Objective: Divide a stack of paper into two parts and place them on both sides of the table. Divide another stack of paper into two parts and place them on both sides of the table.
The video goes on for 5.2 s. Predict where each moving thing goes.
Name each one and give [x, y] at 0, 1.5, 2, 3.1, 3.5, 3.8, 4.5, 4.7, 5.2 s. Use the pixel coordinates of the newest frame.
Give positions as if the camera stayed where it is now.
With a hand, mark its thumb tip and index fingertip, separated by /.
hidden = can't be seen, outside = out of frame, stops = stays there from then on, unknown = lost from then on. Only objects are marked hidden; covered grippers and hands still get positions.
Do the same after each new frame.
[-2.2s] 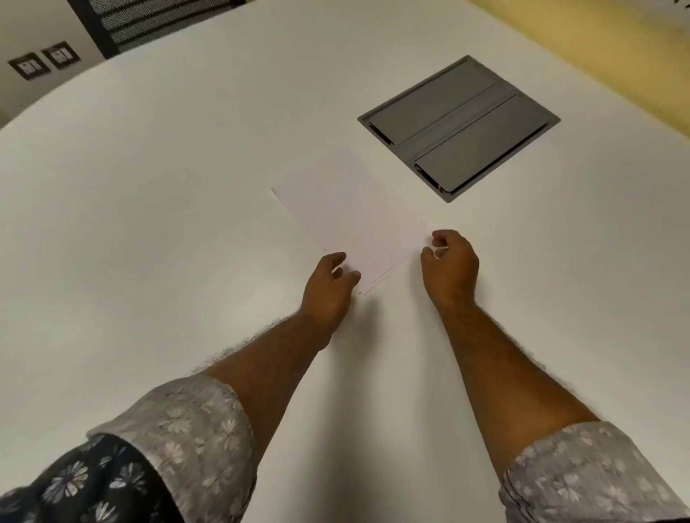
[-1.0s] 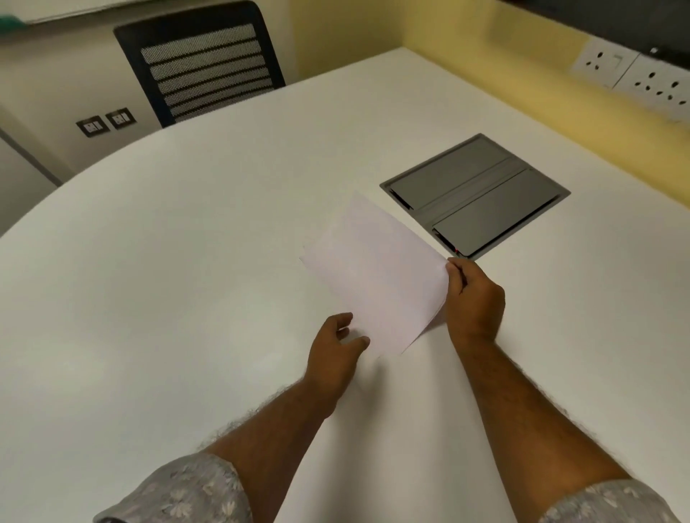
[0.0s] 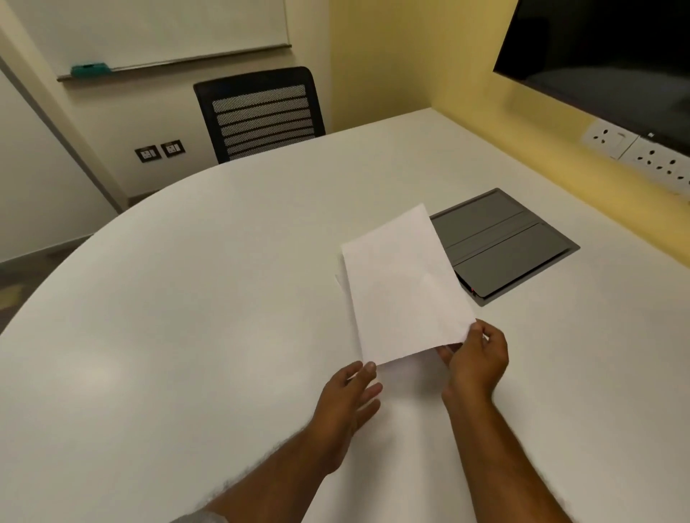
white paper sheet: [405, 287] [90, 429] [84, 433] [96, 413] stops
left hand: [372, 367]/[366, 367] outside outside outside outside/[16, 502] [92, 520]/[104, 474] [380, 422]/[374, 397] [406, 398]/[396, 373] [417, 384]/[400, 357]
right hand: [479, 328]/[473, 322] [71, 481]/[84, 477] [84, 507]/[100, 502] [104, 487]/[134, 433] [99, 515]/[142, 453] [172, 505]/[209, 462] [433, 392]/[438, 390] [462, 363]/[466, 359] [473, 333]/[478, 329]

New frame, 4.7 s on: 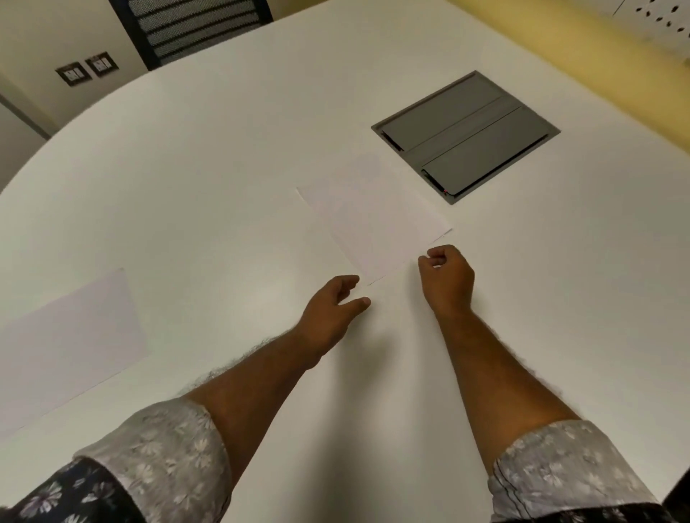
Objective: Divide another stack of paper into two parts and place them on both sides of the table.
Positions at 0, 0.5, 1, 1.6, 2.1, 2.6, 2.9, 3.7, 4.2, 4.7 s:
white paper sheet: [373, 215] [373, 215] [389, 200] [398, 369] [425, 488] [481, 435] [486, 415] [490, 407] [490, 404] [489, 390]
left hand: [366, 297]/[357, 276] [380, 285]/[365, 262] [363, 301]/[355, 283] [359, 430]/[366, 414] outside/[382, 514] outside/[418, 481] [461, 522]/[458, 447] [434, 510]/[460, 455] [427, 501]/[459, 447] [353, 493]/[335, 420]
right hand: [426, 260]/[430, 256] [440, 232]/[447, 228] [469, 236]/[469, 236] [533, 465]/[529, 460] outside [574, 506]/[601, 474] [578, 473]/[600, 442] [561, 485]/[587, 448] [567, 473]/[589, 442] [465, 430]/[472, 405]

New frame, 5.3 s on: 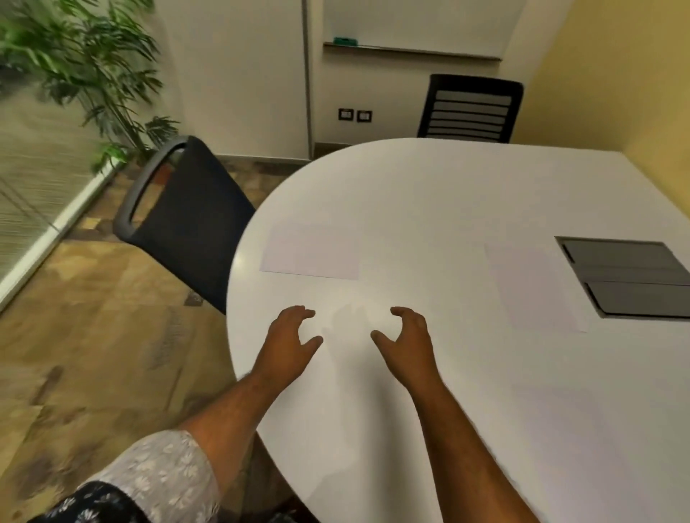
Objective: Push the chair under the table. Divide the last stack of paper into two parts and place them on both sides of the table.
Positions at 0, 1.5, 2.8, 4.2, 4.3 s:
left hand: [319, 340]/[312, 314] [197, 142]/[207, 126] [286, 95]/[303, 86] [423, 98]/[432, 102] [428, 104]/[435, 108]
right hand: [377, 332]/[393, 309] [216, 153]/[238, 142] [297, 127]/[312, 135] [408, 114]/[417, 122] [415, 121]/[423, 127]

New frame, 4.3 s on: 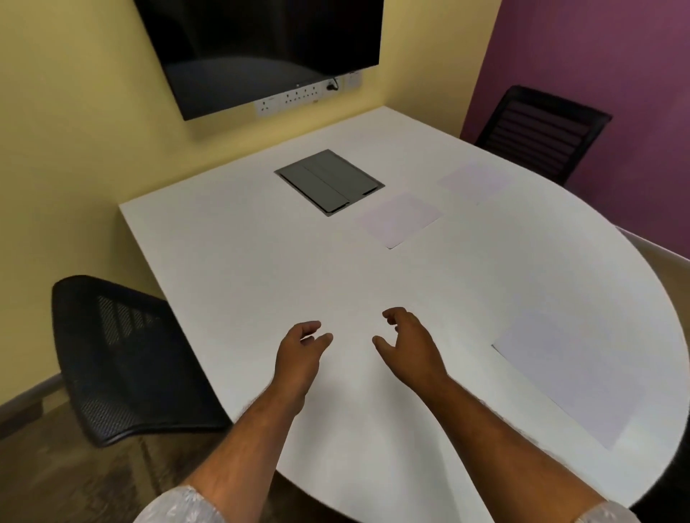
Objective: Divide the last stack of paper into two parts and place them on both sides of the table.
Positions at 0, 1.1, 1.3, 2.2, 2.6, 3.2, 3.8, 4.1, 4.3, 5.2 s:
white paper sheet: [399, 220] [399, 220] [399, 213] [383, 233] [337, 266] [269, 291] [260, 299] [254, 290] stops
left hand: [329, 333]/[322, 322] [375, 257]/[374, 257] [373, 260]/[372, 259] [367, 259]/[367, 248] [294, 284]/[296, 276] [240, 334]/[227, 330] [203, 352]/[201, 342] [227, 332]/[215, 302] [233, 339]/[219, 305] [237, 338]/[218, 304]
right hand: [376, 335]/[385, 313] [393, 251]/[394, 246] [394, 247]/[393, 248] [410, 248]/[406, 257] [378, 273]/[380, 268] [313, 288]/[318, 283] [308, 287]/[314, 287] [302, 286]/[312, 279] [297, 304]/[307, 292] [283, 287]/[293, 273]

